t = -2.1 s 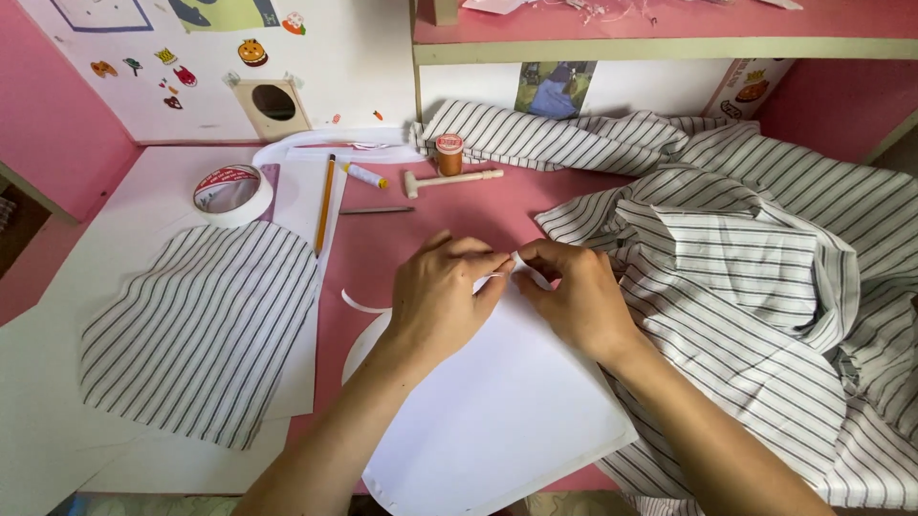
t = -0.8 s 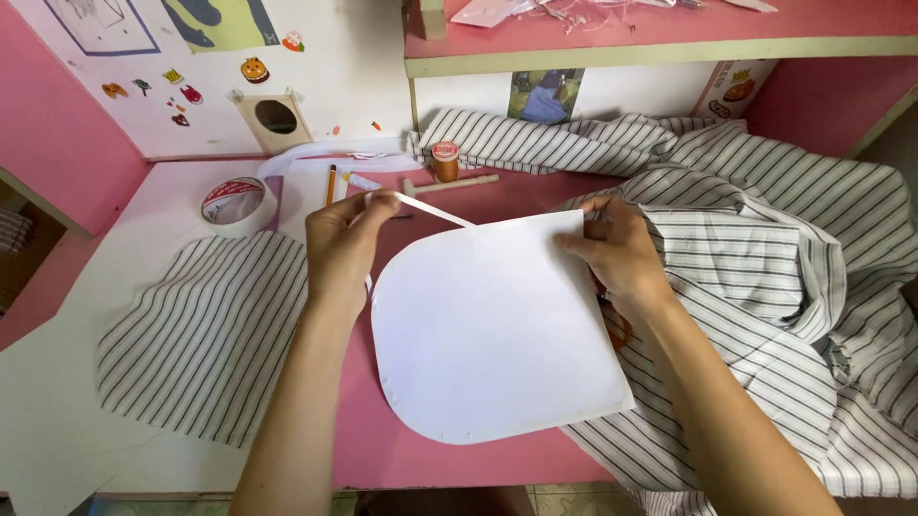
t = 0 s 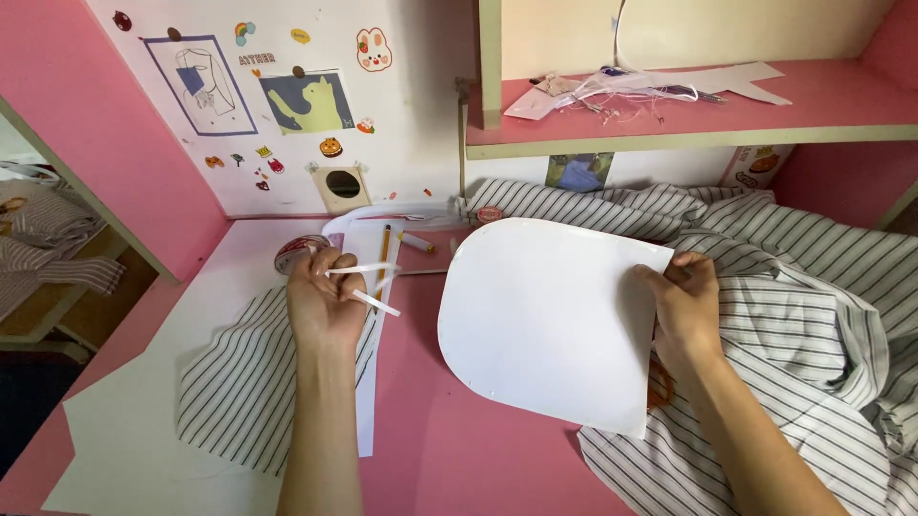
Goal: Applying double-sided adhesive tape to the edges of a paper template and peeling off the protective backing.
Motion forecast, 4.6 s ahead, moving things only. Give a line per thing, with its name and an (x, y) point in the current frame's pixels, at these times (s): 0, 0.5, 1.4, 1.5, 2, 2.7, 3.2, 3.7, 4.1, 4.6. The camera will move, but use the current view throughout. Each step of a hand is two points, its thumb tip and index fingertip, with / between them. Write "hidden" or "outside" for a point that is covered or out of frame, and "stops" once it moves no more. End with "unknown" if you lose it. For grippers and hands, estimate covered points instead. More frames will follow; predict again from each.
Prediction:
white rounded paper template: (555, 321) (547, 326) (542, 353) (532, 348) (489, 229) (498, 244) (471, 296) stops
white tape backing strips: (359, 282) (397, 284) (418, 276) (415, 278) (373, 298) (506, 327) (535, 341) (517, 334) stops
left hand: (314, 251)/(313, 265) (451, 260)/(450, 257) (454, 274)/(458, 276) (441, 269)/(450, 273) (377, 242)/(377, 257) (548, 324)/(550, 311) (546, 340)/(550, 335) (535, 323)/(542, 318) stops
right hand: (643, 268)/(680, 261) (626, 270)/(668, 265) (594, 290)/(609, 263) (596, 286)/(621, 248) (596, 291)/(605, 257) (555, 329)/(554, 326) (566, 325)/(540, 338) (547, 328)/(524, 331) stops

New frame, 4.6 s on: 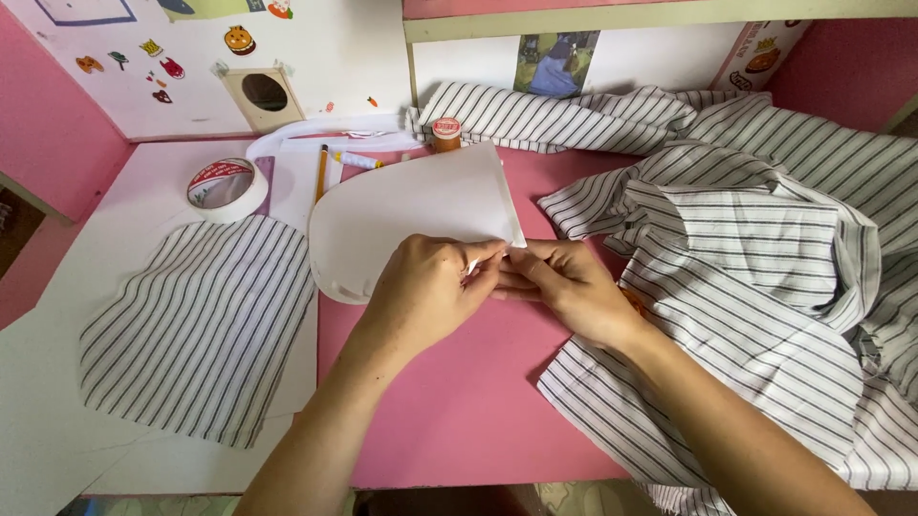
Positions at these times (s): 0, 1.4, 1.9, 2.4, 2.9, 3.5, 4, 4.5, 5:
white rounded paper template: (417, 219) (416, 221) (414, 221) (416, 223) (416, 222) (414, 224) (420, 217) (457, 218) (478, 217)
white tape backing strips: (472, 268) (478, 271) (482, 276) (479, 272) (480, 282) (482, 274) (423, 241) (344, 261) (318, 266)
left hand: (493, 257)/(500, 249) (488, 252)/(499, 254) (489, 265)/(482, 275) (492, 263)/(492, 266) (487, 267)/(490, 272) (494, 267)/(499, 270) (472, 238)/(477, 239) (367, 181)/(370, 190) (318, 189)/(308, 200)
right hand: (512, 255)/(481, 268) (512, 247)/(497, 260) (520, 263)/(509, 273) (518, 261)/(502, 271) (519, 270)/(508, 280) (520, 269)/(508, 280) (518, 247)/(507, 260) (583, 207)/(575, 220) (614, 193)/(605, 201)

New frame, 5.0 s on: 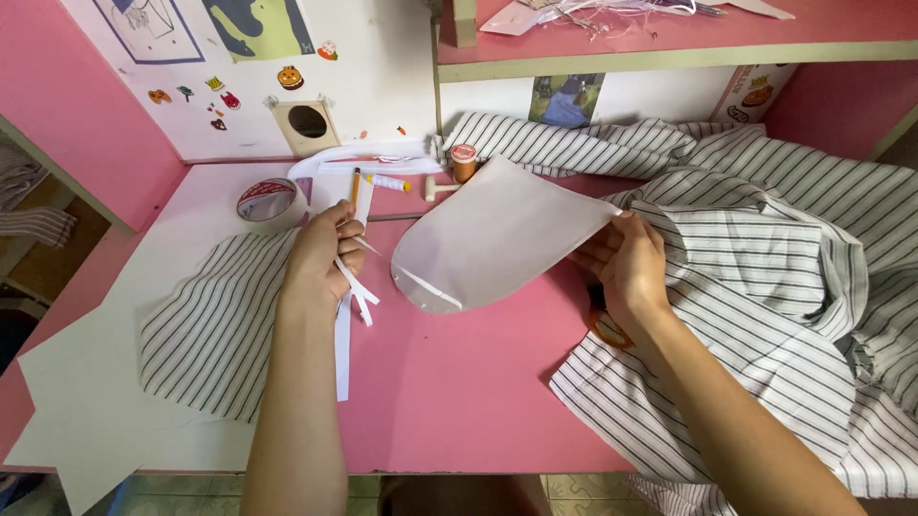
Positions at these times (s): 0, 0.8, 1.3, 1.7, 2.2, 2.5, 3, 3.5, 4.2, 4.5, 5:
white rounded paper template: (495, 234) (469, 265) (463, 266) (466, 267) (467, 267) (468, 266) (469, 268) (469, 249) (532, 182) (535, 201) (540, 201)
white tape backing strips: (351, 275) (450, 268) (439, 262) (439, 261) (440, 261) (440, 261) (358, 272) (342, 286) (423, 277) (467, 260) (518, 314)
left hand: (354, 207)/(345, 216) (467, 311)/(470, 290) (457, 318)/(461, 285) (458, 319)/(464, 288) (460, 318)/(461, 284) (460, 317)/(462, 281) (413, 288)/(365, 263) (397, 265)/(362, 262) (471, 222)/(445, 232) (506, 258)/(512, 244) (511, 306)/(512, 308)
right hand: (617, 214)/(609, 221) (497, 327)/(483, 326) (503, 337)/(474, 340) (506, 330)/(463, 316) (490, 345)/(456, 348) (503, 335)/(480, 326) (509, 331)/(483, 330) (529, 284)/(515, 268) (536, 253)/(543, 237) (535, 264)/(546, 252) (513, 270)/(532, 258)

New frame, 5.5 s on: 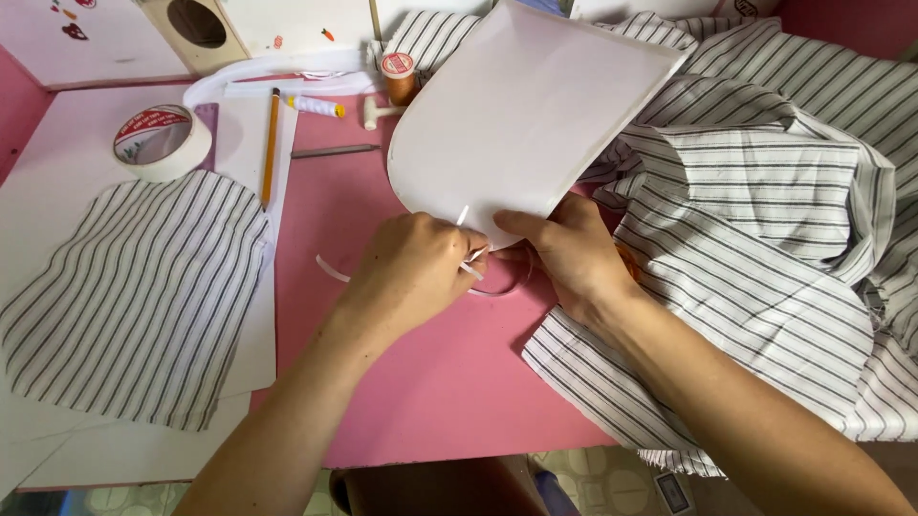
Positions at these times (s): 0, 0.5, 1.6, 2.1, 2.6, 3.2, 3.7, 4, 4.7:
white rounded paper template: (519, 122) (519, 123) (525, 123) (526, 123) (524, 124) (524, 127) (528, 119) (527, 114) (500, 129)
white tape backing strips: (472, 264) (469, 260) (468, 253) (474, 261) (474, 260) (471, 258) (446, 228) (402, 196) (234, 158)
left hand: (464, 260)/(459, 266) (466, 260)/(461, 266) (467, 257)/(462, 263) (469, 258)/(469, 263) (466, 259)/(464, 270) (470, 265)/(467, 265) (473, 247)/(477, 240) (442, 219)/(444, 214) (242, 155)/(242, 151)
right hand: (484, 227)/(502, 210) (483, 220)/(500, 201) (488, 220)/(506, 203) (474, 217)/(495, 204) (469, 224)/(488, 210) (471, 221)/(489, 208) (483, 216)/(497, 201) (494, 199)/(508, 183) (513, 207)/(518, 181)

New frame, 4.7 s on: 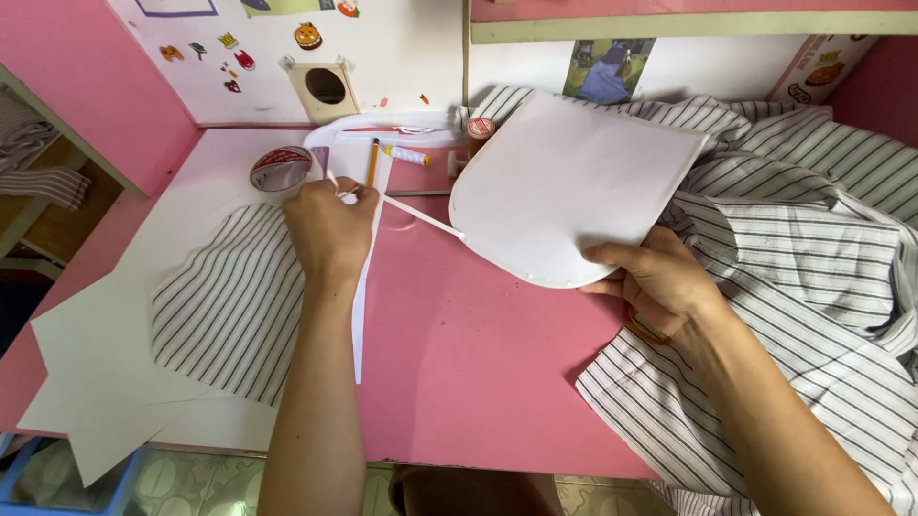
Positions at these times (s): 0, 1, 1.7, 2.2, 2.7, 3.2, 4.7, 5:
white rounded paper template: (571, 189) (485, 281) stops
white tape backing strips: (351, 195) outside outside outside outside outside outside outside
left hand: (358, 193)/(357, 190) outside outside outside outside outside (460, 81)/(435, 134) (429, 210)/(440, 185)
right hand: (580, 255)/(584, 233) (586, 230)/(606, 192) (593, 228)/(599, 197) (669, 166)/(673, 153) outside outside (611, 182)/(597, 181) (587, 206)/(578, 193)

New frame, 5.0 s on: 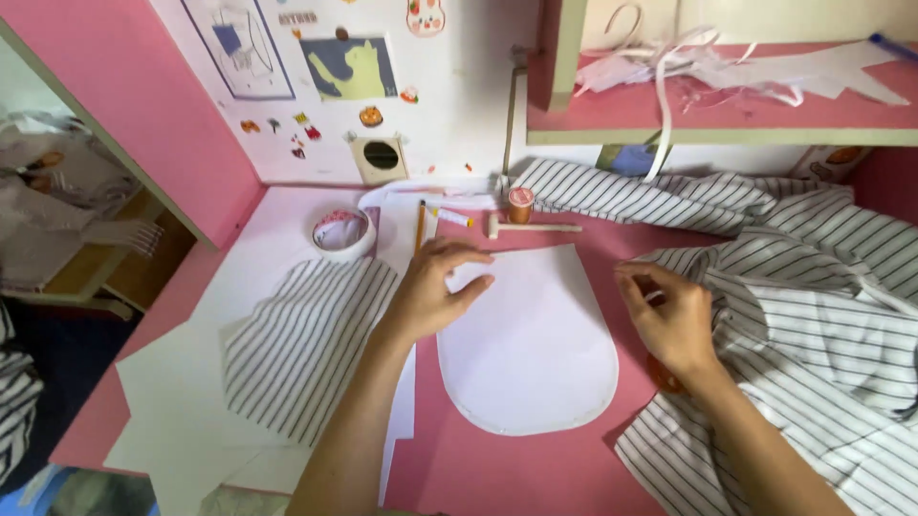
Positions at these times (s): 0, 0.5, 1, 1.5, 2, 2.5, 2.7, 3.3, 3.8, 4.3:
left hand: (484, 280)/(495, 259) (502, 312)/(504, 310) (533, 401)/(546, 345) (532, 404)/(553, 353) (531, 405)/(552, 351) (532, 406)/(548, 354) (532, 409)/(549, 354) stops
right hand: (623, 277)/(615, 266) (613, 283)/(610, 274) (615, 430)/(583, 418) (584, 427)/(568, 412) (595, 436)/(565, 411) (510, 455)/(499, 434) (492, 458)/(492, 431) (612, 425)/(580, 406) (612, 435)/(578, 402) (617, 405)/(594, 401)

